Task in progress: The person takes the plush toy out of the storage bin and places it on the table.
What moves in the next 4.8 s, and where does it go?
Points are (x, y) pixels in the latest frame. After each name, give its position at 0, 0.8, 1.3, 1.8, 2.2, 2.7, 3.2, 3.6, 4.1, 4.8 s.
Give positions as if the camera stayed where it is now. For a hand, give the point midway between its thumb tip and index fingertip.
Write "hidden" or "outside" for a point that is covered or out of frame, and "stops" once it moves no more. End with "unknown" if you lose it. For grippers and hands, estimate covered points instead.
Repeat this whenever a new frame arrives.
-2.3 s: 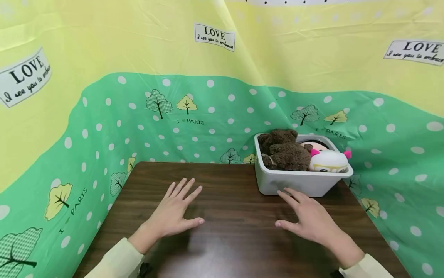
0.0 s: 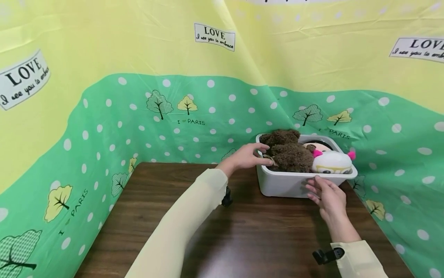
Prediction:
brown teddy bear in beige shirt: (290, 158) (292, 158) (293, 158) (294, 158) (296, 158) (299, 156) (302, 152) (304, 145) (293, 130) (262, 125)
left hand: (278, 155) (296, 152) (295, 156) (298, 155) (300, 152) (304, 145) (309, 135) (313, 122) (294, 103) (258, 98)

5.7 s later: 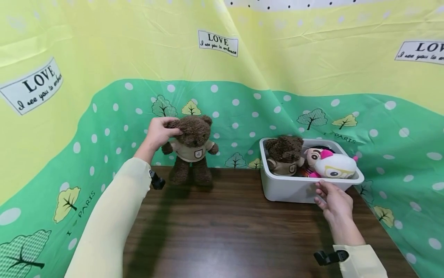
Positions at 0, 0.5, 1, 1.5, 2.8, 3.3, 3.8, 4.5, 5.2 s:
brown teddy bear in beige shirt: (191, 149) (180, 153) (171, 153) (168, 155) (171, 156) (175, 153) stops
left hand: (186, 125) (171, 133) (161, 133) (157, 138) (158, 139) (178, 126) (248, 139) (286, 141) (291, 154)

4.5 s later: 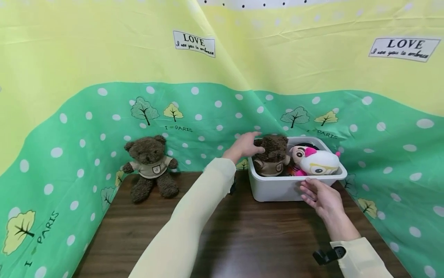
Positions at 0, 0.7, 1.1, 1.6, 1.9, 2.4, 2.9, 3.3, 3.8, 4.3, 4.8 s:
brown teddy bear in beige shirt: (271, 156) (273, 158) (276, 159) (279, 161) (279, 160) (280, 155) (276, 149) (271, 138) (262, 119) (233, 130) (209, 146)
left hand: (270, 141) (277, 153) (281, 153) (282, 156) (283, 152) (287, 141) (286, 129) (279, 112) (254, 89) (226, 99) (202, 117)

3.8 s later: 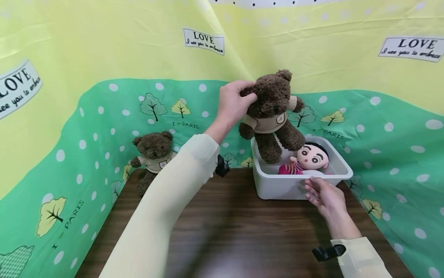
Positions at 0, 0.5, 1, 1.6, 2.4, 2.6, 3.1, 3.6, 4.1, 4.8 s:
brown teddy bear in beige shirt: (270, 117) (241, 127) (216, 142) (212, 157) (213, 160) stops
white and pink panda plush with glasses: (297, 171) (297, 171) (297, 171) (297, 171) (297, 171) (297, 171) (297, 171) (297, 171) (297, 171) (308, 172)
left hand: (262, 87) (234, 96) (210, 114) (211, 134) (210, 136) (210, 137) (213, 136) (250, 134) (300, 165) (312, 173)

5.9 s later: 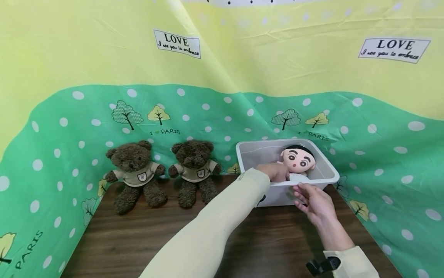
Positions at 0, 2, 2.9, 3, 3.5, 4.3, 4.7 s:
white and pink panda plush with glasses: (294, 178) (289, 174) (286, 154) (285, 151) (239, 149) (151, 187) (132, 198)
left hand: (295, 184) (290, 172) (288, 147) (285, 143) (240, 140) (146, 176) (127, 187)

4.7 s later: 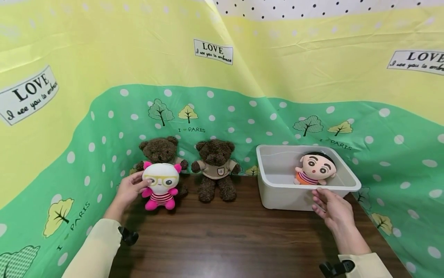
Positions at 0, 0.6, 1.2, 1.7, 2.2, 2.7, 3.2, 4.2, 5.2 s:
left hand: (155, 176) (147, 178) (147, 176) (149, 168) (226, 150) (294, 153) (321, 158) (335, 161) (323, 171)

